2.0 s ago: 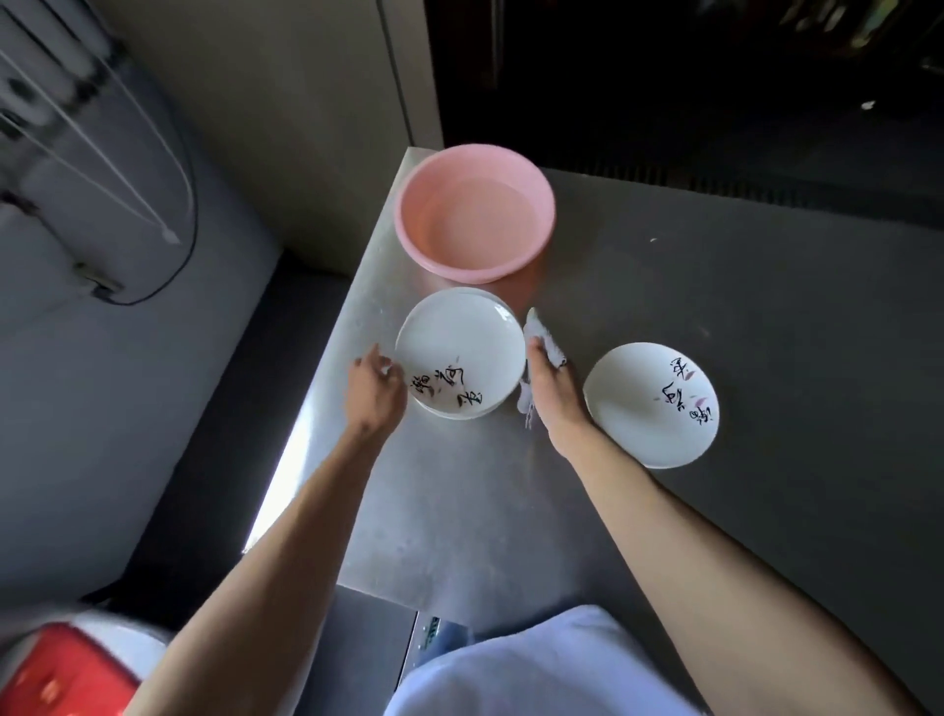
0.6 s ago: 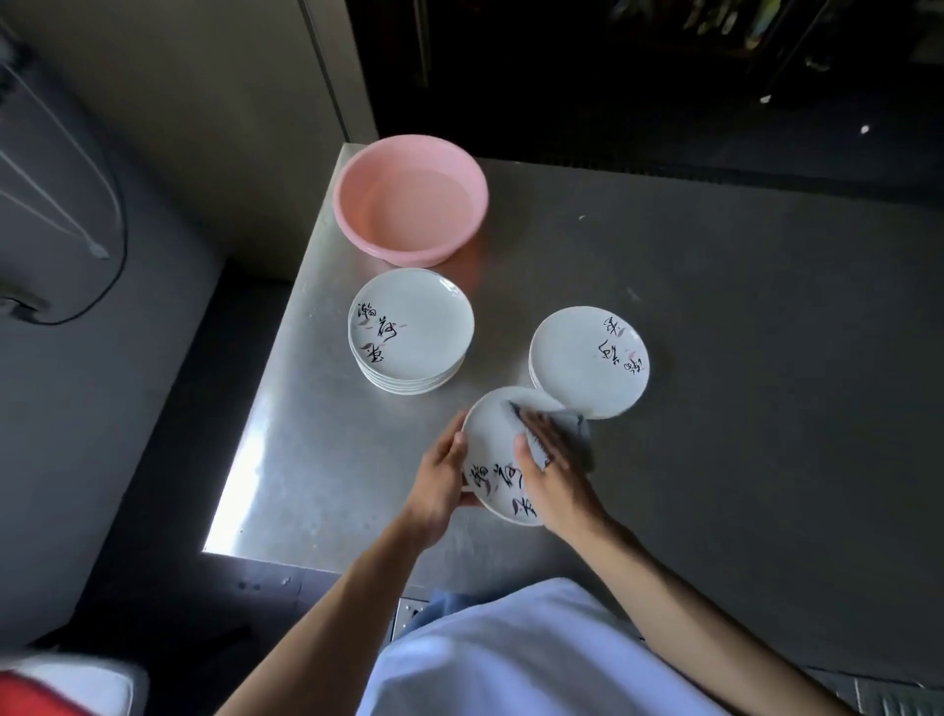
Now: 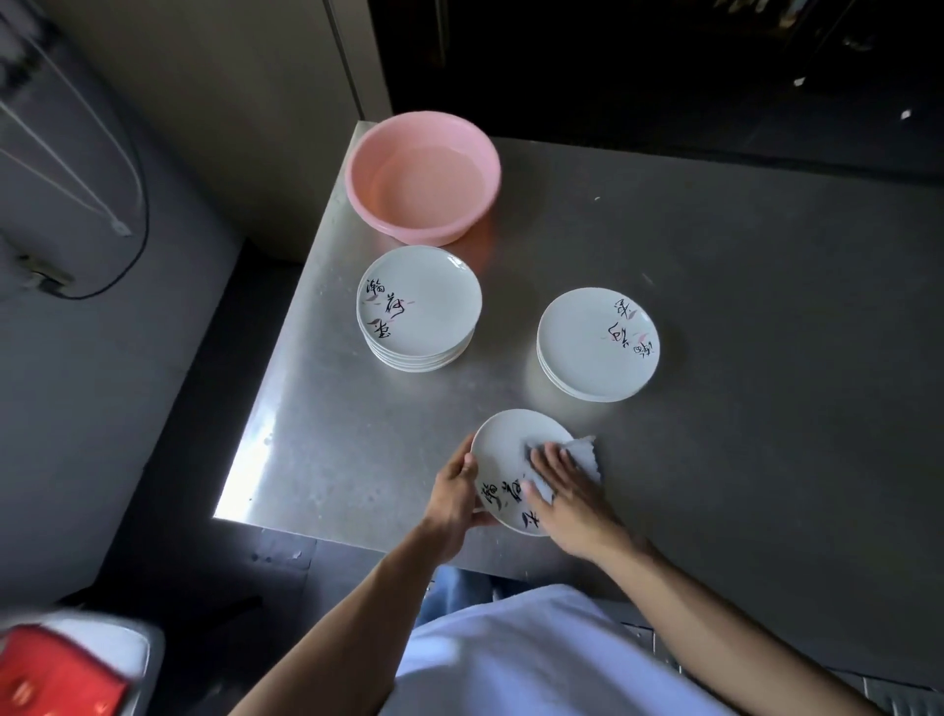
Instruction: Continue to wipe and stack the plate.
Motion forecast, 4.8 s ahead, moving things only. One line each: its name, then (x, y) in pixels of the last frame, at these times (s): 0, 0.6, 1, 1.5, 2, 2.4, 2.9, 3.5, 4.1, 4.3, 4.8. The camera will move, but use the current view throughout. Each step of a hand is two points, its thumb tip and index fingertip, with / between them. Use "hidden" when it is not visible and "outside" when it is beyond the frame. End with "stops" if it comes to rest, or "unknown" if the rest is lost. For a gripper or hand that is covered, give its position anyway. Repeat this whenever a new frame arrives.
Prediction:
white plate with black calligraphy: (527, 471) (526, 467) (528, 463) (520, 460) (521, 465) (509, 469) (507, 461) (509, 467) (516, 472) (500, 460) (494, 463)
gray wiping cloth: (571, 462) (564, 446) (555, 443) (501, 443) (523, 437) (501, 433) (516, 425) (525, 436) (478, 443) (528, 437) (528, 450)
left hand: (474, 449)/(492, 433) (481, 450)/(491, 428) (484, 446)/(494, 424) (482, 459)/(475, 454) (481, 483)/(492, 435) (470, 466)/(468, 450) (474, 470)/(466, 452) (474, 484)/(489, 443) (486, 487)/(496, 467) (466, 482)/(478, 447) (453, 448)/(451, 418)
right hand: (522, 473)/(533, 441) (529, 441)/(537, 422) (515, 437)/(528, 419) (495, 454)/(477, 427) (502, 441)/(501, 416) (491, 453)/(492, 427) (496, 431)/(508, 406) (507, 450)/(519, 429) (476, 469)/(474, 437) (505, 449)/(522, 430) (510, 475)/(521, 449)

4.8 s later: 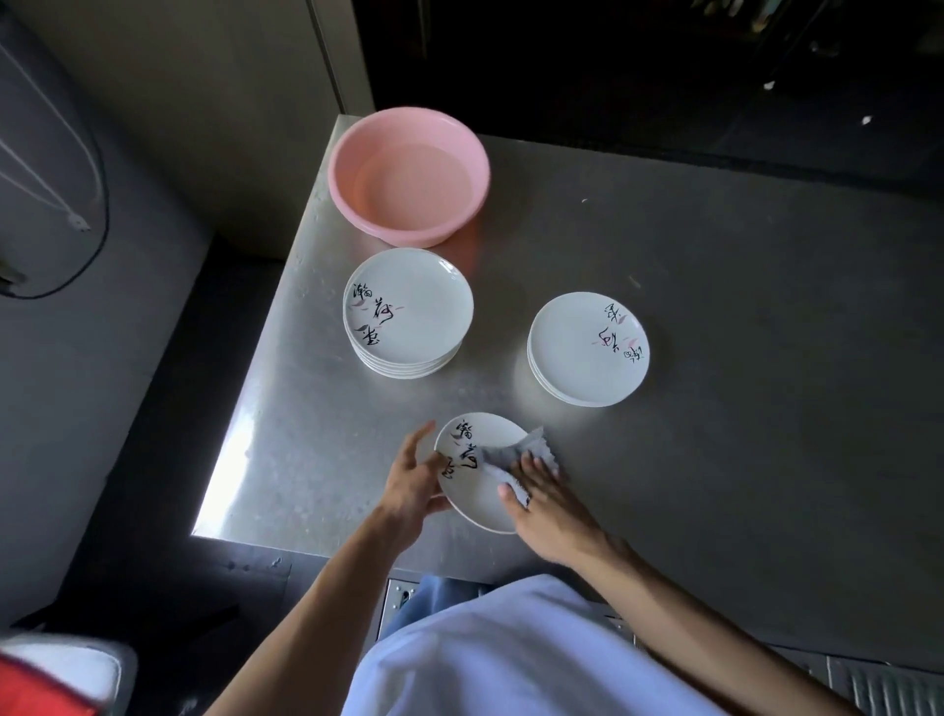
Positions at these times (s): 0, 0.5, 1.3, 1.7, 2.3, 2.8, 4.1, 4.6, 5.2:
white plate with black calligraphy: (488, 472) (492, 438) (517, 495) (515, 486) (519, 486) (514, 491) (499, 466) (503, 476) (499, 474)
gray wiping cloth: (521, 458) (499, 449) (521, 462) (530, 457) (515, 440) (541, 445) (516, 430) (492, 443) (529, 427)
left hand: (446, 458)/(443, 426) (443, 407)/(458, 400) (468, 470)/(470, 478) (475, 465)/(494, 468) (485, 470)/(498, 467) (490, 466)/(503, 458) (472, 458)/(475, 445) (481, 455)/(487, 454) (471, 454)/(478, 442)
right hand: (504, 483)/(513, 456) (512, 461)/(497, 438) (502, 479)/(496, 443) (515, 476)/(523, 434) (517, 456)/(512, 417) (522, 444)/(535, 413) (506, 439)/(515, 407) (482, 470)/(473, 429) (510, 428)/(519, 393)

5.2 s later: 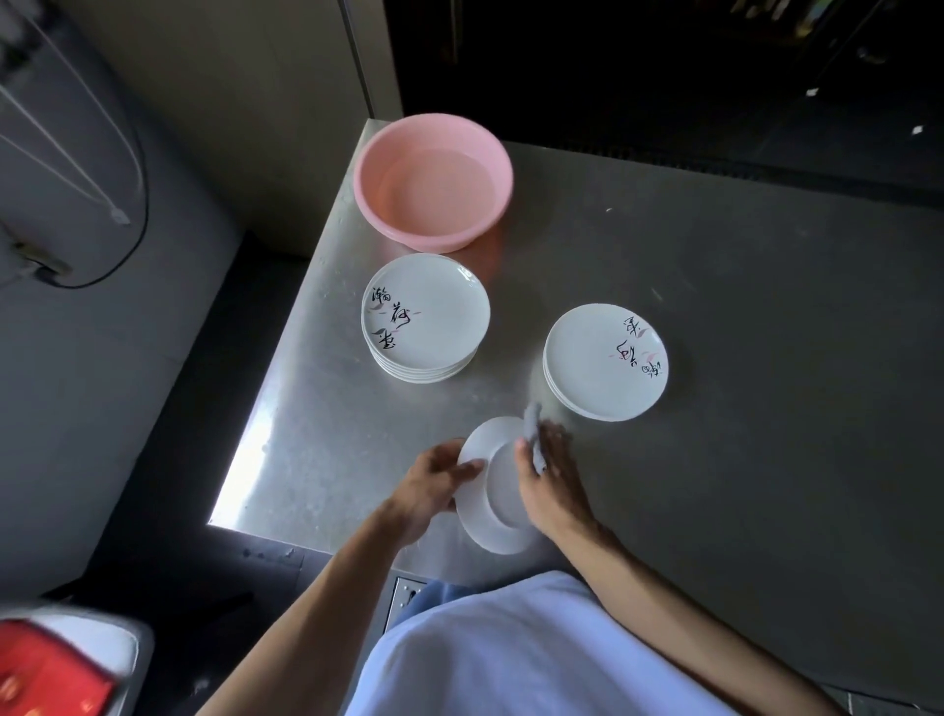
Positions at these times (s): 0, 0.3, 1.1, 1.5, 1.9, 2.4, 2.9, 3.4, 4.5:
white plate with black calligraphy: (507, 484) (510, 477) (513, 467) (517, 480) (499, 447) (532, 464) (537, 452) (547, 393) (604, 360)
gray wiping cloth: (540, 438) (538, 436) (544, 435) (517, 437) (504, 465) (586, 412) (528, 442) (594, 496) (590, 472)
left hand: (480, 462)/(488, 450) (484, 466)/(489, 455) (491, 470)/(491, 454) (493, 461)/(502, 457) (480, 441)/(494, 438) (468, 434)/(490, 436) (480, 423)/(505, 437) (495, 378)/(519, 364) (552, 354)/(555, 333)
right hand: (521, 438)/(532, 403) (537, 437)/(525, 401) (543, 440)/(548, 414) (510, 447)/(520, 409) (506, 503)/(509, 442) (564, 419)/(572, 410) (510, 473)/(498, 430) (594, 493)/(580, 471) (601, 453)/(593, 471)

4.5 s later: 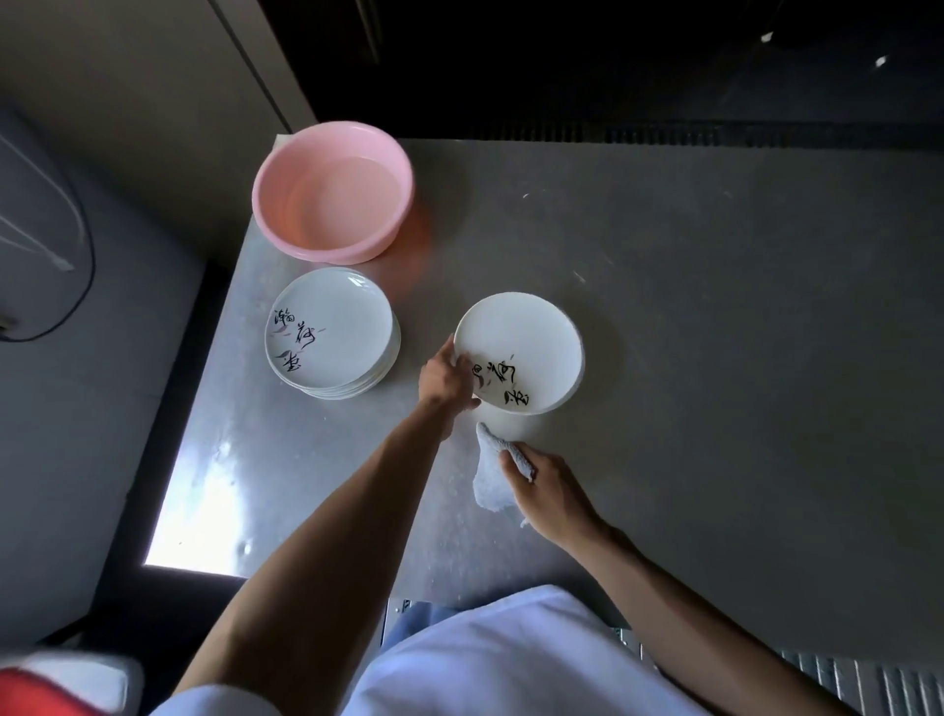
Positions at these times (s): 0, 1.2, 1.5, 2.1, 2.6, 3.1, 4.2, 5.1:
white plate with black calligraphy: (329, 328) (328, 329) (331, 333) (405, 392) (444, 490) (446, 487) (439, 469) (439, 492)
gray wiping cloth: (499, 472) (385, 324) (392, 333) (417, 355) (440, 510) (444, 497) (466, 451) (402, 462)
left hand: (462, 354)/(467, 332) (261, 352)/(274, 342) (258, 337)/(261, 349) (338, 370)/(355, 352) (377, 465)/(399, 449) (383, 469)/(406, 452) (395, 487)/(392, 486) (398, 484)/(386, 494)
right hand: (506, 452)/(505, 470) (375, 306)/(381, 308) (389, 311)/(386, 311) (403, 364)/(411, 341) (417, 558)/(414, 513) (411, 540)/(411, 512) (437, 453)/(452, 437) (390, 468)/(391, 445)

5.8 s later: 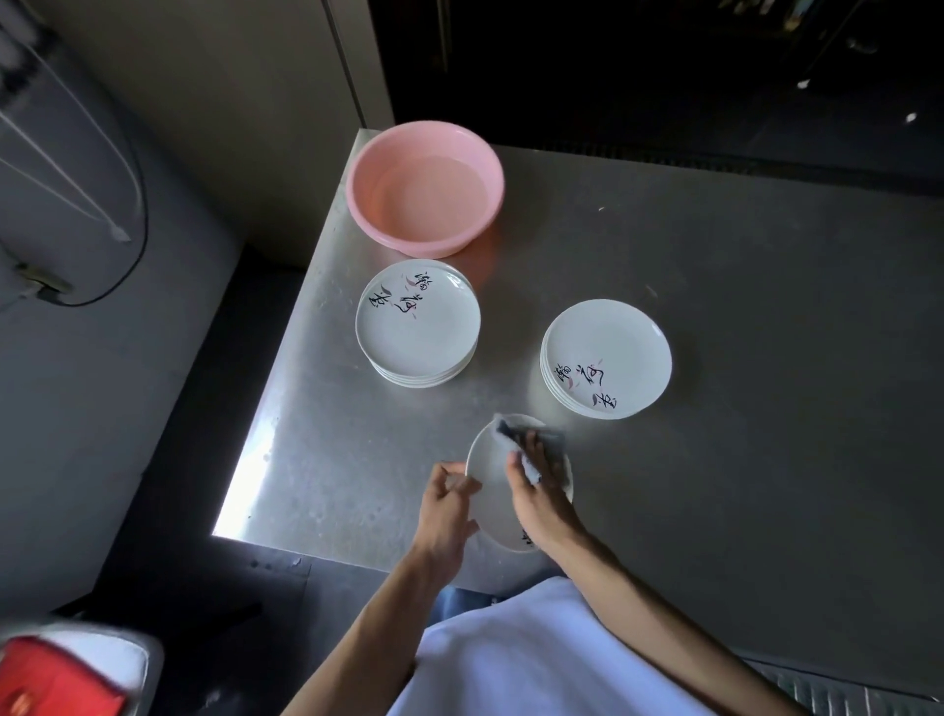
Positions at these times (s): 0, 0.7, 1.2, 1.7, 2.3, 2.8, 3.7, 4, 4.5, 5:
white plate with black calligraphy: (519, 483) (512, 475) (530, 491) (530, 486) (518, 478) (504, 474) (508, 466) (508, 492) (509, 494) (517, 492)
gray wiping cloth: (531, 446) (548, 451) (496, 457) (488, 458) (542, 453) (551, 475) (578, 413) (546, 437) (533, 468) (496, 449)
left hand: (480, 492)/(476, 482) (484, 509)/(492, 471) (502, 513)/(511, 482) (497, 490)/(481, 486) (478, 497)/(481, 481) (460, 458)/(456, 430) (449, 473)/(458, 480) (454, 477)/(454, 494) (466, 480)/(483, 483) (478, 484)/(493, 479)
right hand: (505, 449)/(518, 431) (523, 460)/(535, 442) (491, 479)/(492, 450) (487, 479)/(484, 449) (518, 466)/(538, 440) (523, 497)/(534, 473) (569, 415)/(560, 424) (528, 448)/(528, 411) (508, 484)/(515, 446) (484, 465)/(476, 428)

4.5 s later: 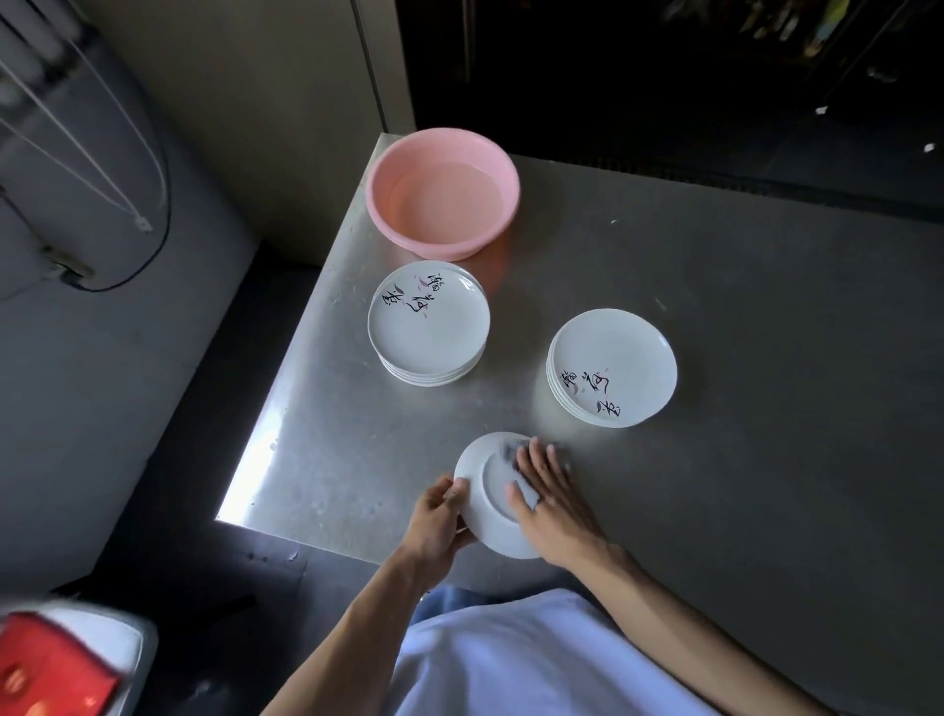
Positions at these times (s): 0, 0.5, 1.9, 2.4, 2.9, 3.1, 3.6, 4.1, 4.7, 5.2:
white plate with black calligraphy: (509, 495) (517, 493) (503, 502) (501, 474) (507, 488) (503, 475) (507, 488) (505, 486) (507, 466) (502, 476)
gray wiping cloth: (534, 471) (499, 449) (493, 462) (536, 438) (497, 449) (529, 447) (518, 441) (495, 450) (539, 442) (529, 464)
left hand: (468, 479)/(484, 483) (479, 483)/(495, 479) (479, 481)/(492, 475) (472, 487)/(474, 473) (486, 485)/(497, 476) (485, 488)/(485, 471) (481, 474)/(493, 463) (488, 467)/(498, 466) (485, 483)/(479, 467) (476, 461)/(491, 450)
right hand: (509, 484)/(518, 448) (486, 464)/(481, 428) (488, 481)/(490, 444) (531, 440)/(527, 409) (495, 469)/(494, 436) (520, 451)/(527, 425) (507, 447)/(513, 416) (492, 462)/(491, 422) (529, 445)/(544, 423) (516, 469)/(523, 431)

